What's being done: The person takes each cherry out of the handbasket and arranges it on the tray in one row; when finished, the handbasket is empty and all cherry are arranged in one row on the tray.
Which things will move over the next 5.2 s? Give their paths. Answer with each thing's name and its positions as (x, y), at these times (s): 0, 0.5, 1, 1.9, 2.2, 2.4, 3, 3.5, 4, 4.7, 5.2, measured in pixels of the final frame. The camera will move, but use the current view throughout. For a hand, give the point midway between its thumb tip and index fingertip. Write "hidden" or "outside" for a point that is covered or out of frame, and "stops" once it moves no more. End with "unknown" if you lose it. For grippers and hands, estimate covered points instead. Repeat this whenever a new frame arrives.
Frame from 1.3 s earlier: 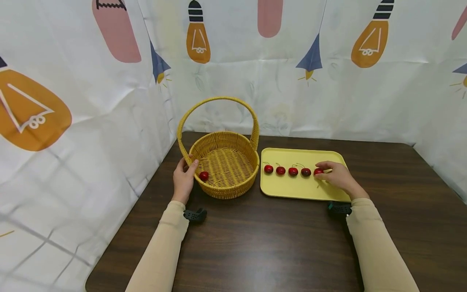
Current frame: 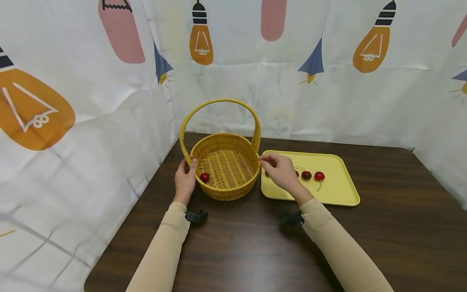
red cherry: (205, 178) (205, 178) (205, 178) (210, 180) (220, 173) (229, 170) (256, 164) (283, 165) (308, 162) (332, 172) (332, 176)
right hand: (253, 162) (216, 172) (200, 177) (198, 184) (208, 176) (214, 173) (245, 165) (273, 166) (300, 162) (324, 172) (324, 177)

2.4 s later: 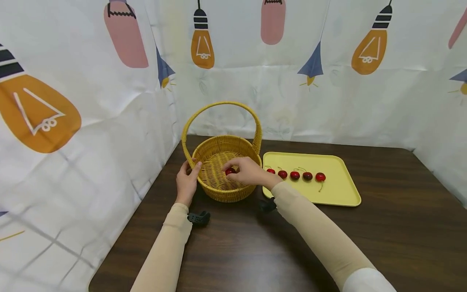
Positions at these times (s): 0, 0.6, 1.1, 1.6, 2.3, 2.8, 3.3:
red cherry: (231, 172) (258, 165) (284, 166) (309, 163) (333, 172) (333, 177) (333, 177)
right hand: (216, 175) (246, 166) (274, 167) (301, 163) (325, 173) (325, 177) (325, 177)

